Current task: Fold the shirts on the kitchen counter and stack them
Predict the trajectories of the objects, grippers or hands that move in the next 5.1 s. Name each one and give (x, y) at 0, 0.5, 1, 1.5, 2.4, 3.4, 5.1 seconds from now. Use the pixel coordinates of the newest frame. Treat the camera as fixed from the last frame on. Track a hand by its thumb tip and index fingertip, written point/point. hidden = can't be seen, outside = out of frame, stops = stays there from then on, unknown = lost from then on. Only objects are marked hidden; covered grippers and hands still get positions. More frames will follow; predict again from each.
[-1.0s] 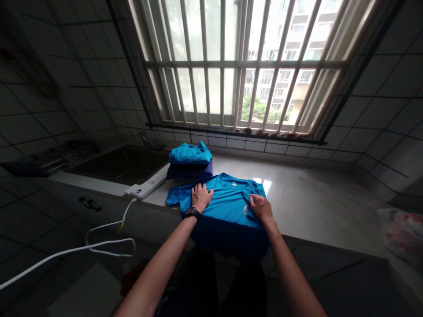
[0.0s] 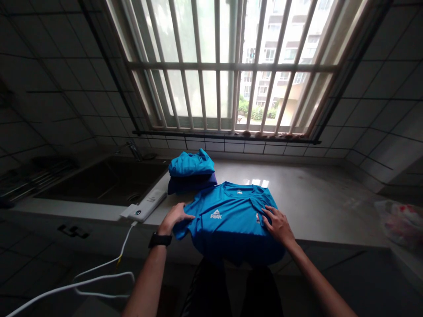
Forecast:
blue T-shirt with white print: (235, 220) (240, 218) (241, 220) (243, 219) (241, 221) (243, 218) (250, 212)
right hand: (264, 216)/(260, 210) (264, 216)/(260, 209) (263, 215)/(260, 209) (262, 216)/(260, 207) (267, 199)/(268, 193) (283, 242)/(282, 237) (268, 199)/(261, 192)

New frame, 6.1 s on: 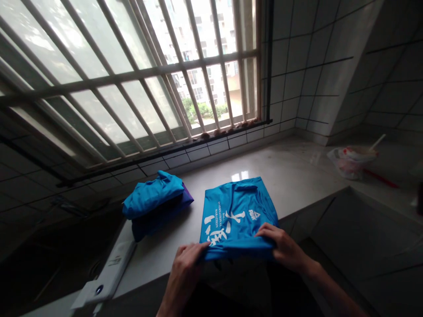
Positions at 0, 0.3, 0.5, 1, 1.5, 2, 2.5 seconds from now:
blue T-shirt with white print: (238, 218) (238, 199) (238, 200) (237, 204) (230, 215) (233, 215) (239, 205)
left hand: (200, 253)/(210, 243) (207, 194)/(206, 181) (222, 209)/(220, 198) (225, 223)/(219, 213) (213, 252)/(221, 234) (209, 246)/(217, 234) (235, 202)/(225, 191)
right hand: (275, 249)/(255, 241) (265, 182)/(260, 172) (254, 203)/(246, 204) (245, 221)/(240, 208) (243, 245)/(226, 239) (242, 224)/(238, 230) (257, 199)/(255, 191)

